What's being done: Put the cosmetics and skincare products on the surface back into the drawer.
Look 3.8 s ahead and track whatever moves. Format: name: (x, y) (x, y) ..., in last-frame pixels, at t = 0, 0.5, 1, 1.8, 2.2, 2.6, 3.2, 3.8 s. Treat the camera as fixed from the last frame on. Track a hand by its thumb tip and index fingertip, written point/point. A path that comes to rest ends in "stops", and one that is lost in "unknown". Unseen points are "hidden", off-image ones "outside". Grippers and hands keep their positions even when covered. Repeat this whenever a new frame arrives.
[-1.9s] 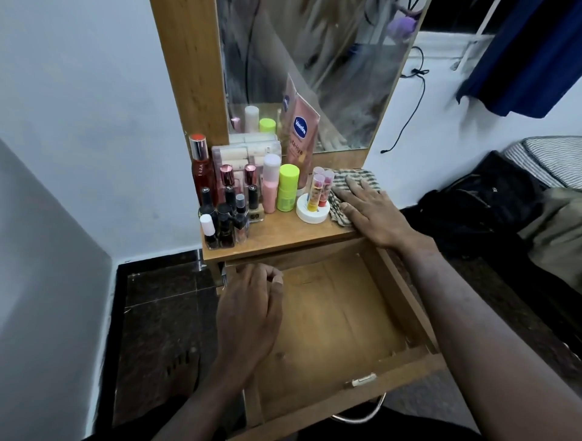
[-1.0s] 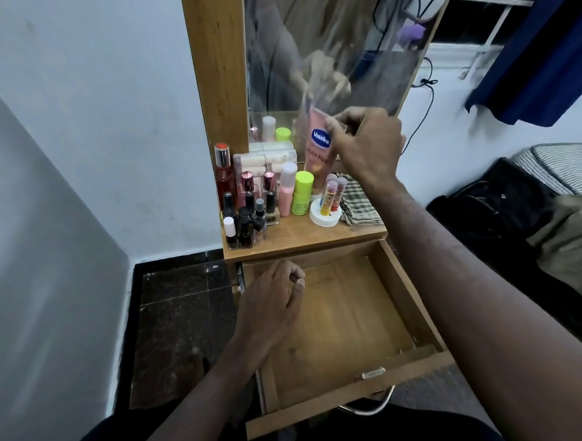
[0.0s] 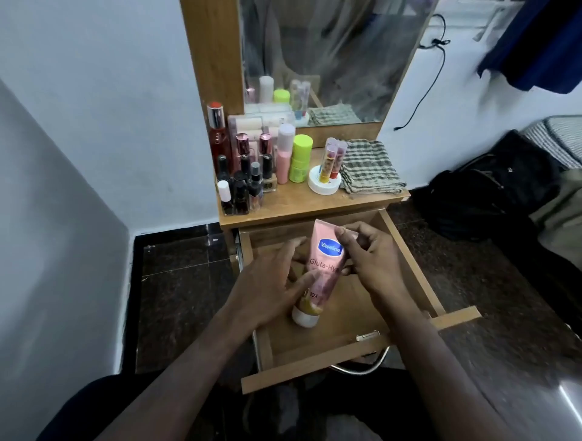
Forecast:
pink Vaseline lotion tube: (321, 271) (328, 273) (363, 255) (354, 251) stops
red perfume bottle: (219, 142) (219, 142) (219, 142) (219, 142) (219, 142) (219, 142) (215, 149) (182, 153)
left hand: (320, 271)/(306, 235) (332, 267)/(325, 265) (358, 262)/(350, 260) (299, 217)/(301, 212) (249, 189)/(250, 179) (171, 172)/(180, 162) (167, 176)/(184, 166) (190, 165)/(172, 153)
right hand: (339, 231)/(336, 236) (340, 246)/(351, 229) (365, 274)/(361, 247) (339, 198)/(341, 186) (287, 102)/(283, 102) (207, 128)/(194, 104) (226, 139)/(199, 132) (180, 137)/(166, 125)

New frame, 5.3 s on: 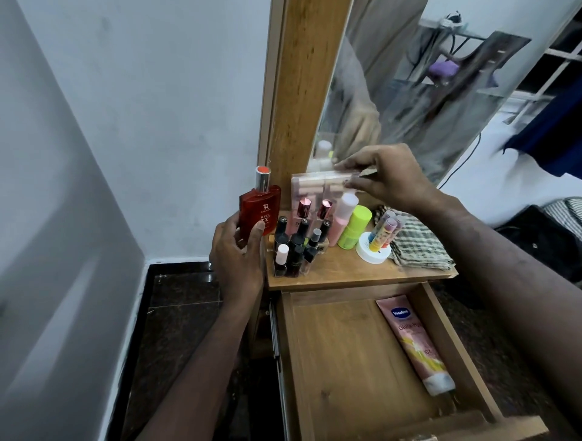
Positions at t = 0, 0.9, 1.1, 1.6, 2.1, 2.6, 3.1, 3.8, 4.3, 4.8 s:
red perfume bottle: (259, 208) (280, 202) (280, 202) (280, 202) (280, 202) (280, 202) (280, 202) (277, 195) (357, 329) (343, 316)
clear plastic case of press-on nails: (323, 187) (385, 158) (385, 279) (337, 341) (335, 334) (328, 344) stops
left hand: (258, 218)/(239, 208) (209, 231)/(219, 220) (302, 320)/(299, 293) (337, 374)/(316, 302) (318, 353)/(315, 319) (327, 297)/(313, 310) (267, 213)/(258, 195) (261, 217)/(251, 192) (340, 325)/(337, 296) (337, 333)/(336, 285)
right hand: (349, 185)/(341, 166) (443, 149)/(441, 130) (423, 250)/(411, 248) (350, 307)/(357, 308) (344, 306)/(343, 302) (362, 306)/(362, 308) (349, 320)/(345, 316) (361, 300)/(360, 290) (365, 327)/(368, 312) (335, 315)/(369, 302)

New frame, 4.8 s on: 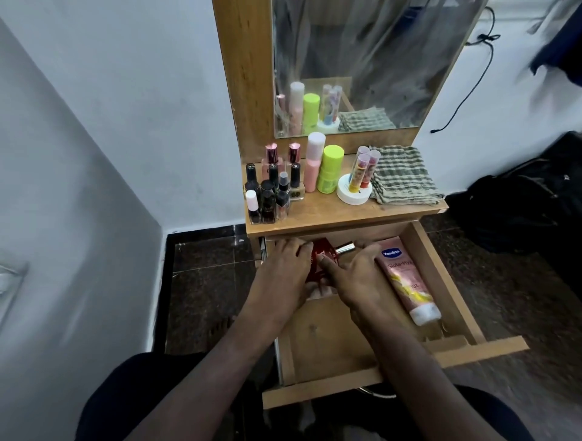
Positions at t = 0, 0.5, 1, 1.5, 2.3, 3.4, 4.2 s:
red perfume bottle: (323, 256) (315, 258) (302, 263) stops
nail polish with white cap: (253, 206) (253, 206) (253, 206) (253, 206) (246, 215) (296, 312) (293, 317)
black nail polish with slim cap: (268, 206) (268, 206) (268, 206) (268, 206) (267, 215) (311, 316) (308, 314)
left hand: (319, 272)/(315, 228) (307, 274)/(307, 239) (226, 198)/(227, 176) (220, 194)/(241, 168) (248, 213)/(238, 202) (308, 313)/(301, 288) (255, 200)/(242, 180)
right hand: (317, 256)/(352, 243) (318, 265)/(339, 253) (307, 211)/(306, 190) (280, 165)/(268, 162) (270, 219)/(271, 208) (313, 319)/(310, 309) (266, 201)/(274, 173)

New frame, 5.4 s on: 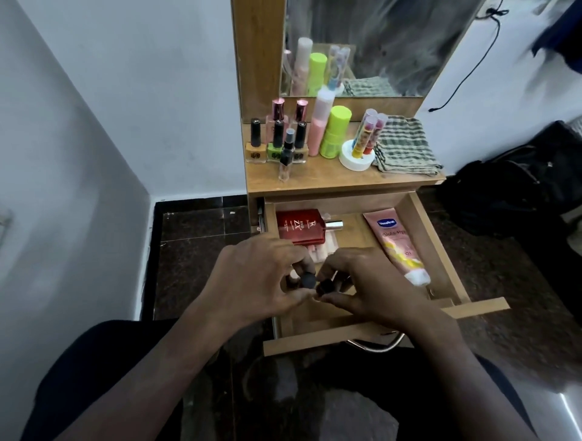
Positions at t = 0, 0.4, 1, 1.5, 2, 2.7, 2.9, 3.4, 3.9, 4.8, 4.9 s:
dark nail polish with black cap: (306, 281) (301, 290) (296, 286) (296, 295) stops
dark nail polish with black cap: (326, 286) (318, 288) (312, 293) stops
yellow nail polish with black cap: (256, 145) (256, 145) (256, 145) (256, 145) (255, 137) (220, 177) (277, 223) (315, 294) (302, 312) stops
green nail polish with black cap: (276, 145) (276, 145) (276, 145) (276, 145) (274, 142) (258, 149) (302, 222) (334, 293) (318, 312) (324, 311) (324, 311)
left hand: (319, 291)/(309, 266) (316, 292)/(303, 274) (320, 290)/(306, 257) (254, 178)/(247, 165) (258, 133)/(238, 105) (208, 164)/(203, 161) (272, 216)/(263, 205) (323, 298)/(314, 276) (317, 316)/(306, 297) (314, 249)/(287, 269) (315, 257)/(286, 274)
right hand: (321, 299)/(323, 282) (315, 298)/(319, 282) (323, 294)/(327, 268) (317, 228)/(322, 203) (275, 114)/(290, 117) (266, 123)/(281, 120) (309, 196)/(314, 197) (335, 278)/(342, 278) (320, 308)/(330, 302) (326, 272)/(309, 272) (327, 277)/(309, 278)

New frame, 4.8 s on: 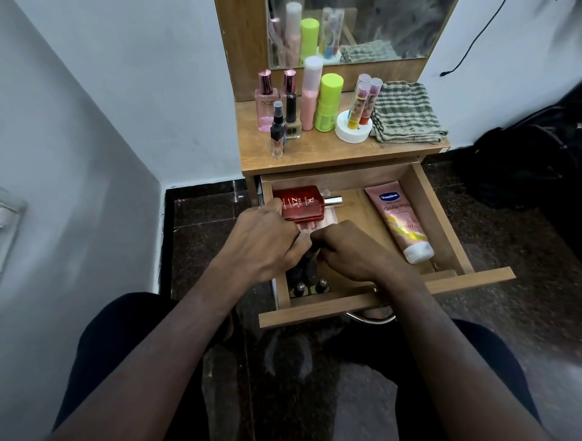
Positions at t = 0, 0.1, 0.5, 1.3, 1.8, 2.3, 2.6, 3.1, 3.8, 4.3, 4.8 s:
small dark bottle with grey cap: (278, 116) (278, 116) (278, 116) (278, 116) (297, 145) (330, 256) (320, 270) stops
small pinkish nail polish with black cap: (277, 142) (277, 142) (277, 142) (278, 140) (285, 165) (310, 221) (314, 231) (313, 254) (317, 266) stops
beige nail polish with black cap: (292, 121) (292, 121) (292, 121) (292, 121) (292, 121) (292, 121) (292, 121) (292, 121) (292, 121) (291, 122) (302, 208)
left hand: (308, 225)/(283, 246) (310, 232)/(283, 250) (269, 188)/(277, 184) (286, 131)/(253, 112) (284, 162)/(274, 156) (313, 224)/(318, 209) (319, 238)/(324, 223) (326, 258)/(329, 246) (270, 142)/(265, 125) (272, 117)/(243, 81) (259, 140)/(247, 118)
right hand: (325, 248)/(308, 248) (325, 253)/(308, 254) (349, 204)/(336, 191) (293, 109)/(291, 77) (311, 129)/(310, 121) (333, 247)/(333, 241) (320, 265)/(321, 263) (334, 248)/(332, 252) (323, 187)/(321, 170) (289, 118)/(294, 97) (302, 197)/(306, 195)

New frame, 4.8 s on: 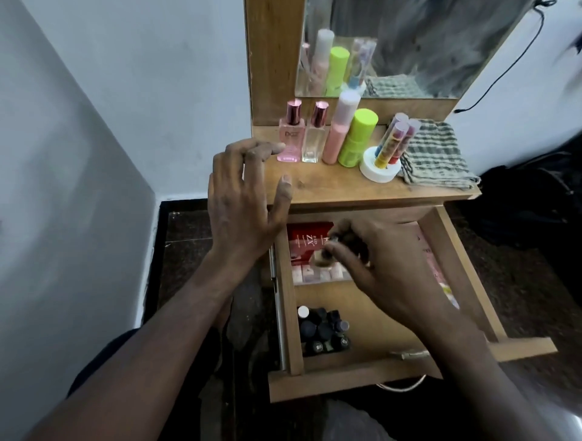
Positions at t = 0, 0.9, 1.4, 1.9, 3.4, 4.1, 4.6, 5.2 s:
beige nail polish with black cap: (324, 256) (360, 345) stops
clear perfume bottle with rose cap: (315, 138) (315, 138) (315, 138) (315, 138) (317, 140) (312, 157) (320, 166) (322, 184)
pink perfume bottle with rose cap: (291, 137) (291, 137) (291, 137) (291, 137) (282, 148) stops
left hand: (281, 175)/(270, 149) (293, 186)/(288, 171) (322, 170)/(306, 133) (301, 114)/(273, 76) (285, 146)/(271, 124) (285, 150)/(263, 119) (299, 172)/(278, 138) (327, 183)/(312, 158)
right hand: (327, 245)/(331, 243) (360, 343)/(365, 331) (373, 171)/(385, 135) (334, 119)/(346, 70) (314, 176)/(308, 159) (305, 185)/(305, 163) (331, 156)/(325, 147) (340, 165)/(336, 155)

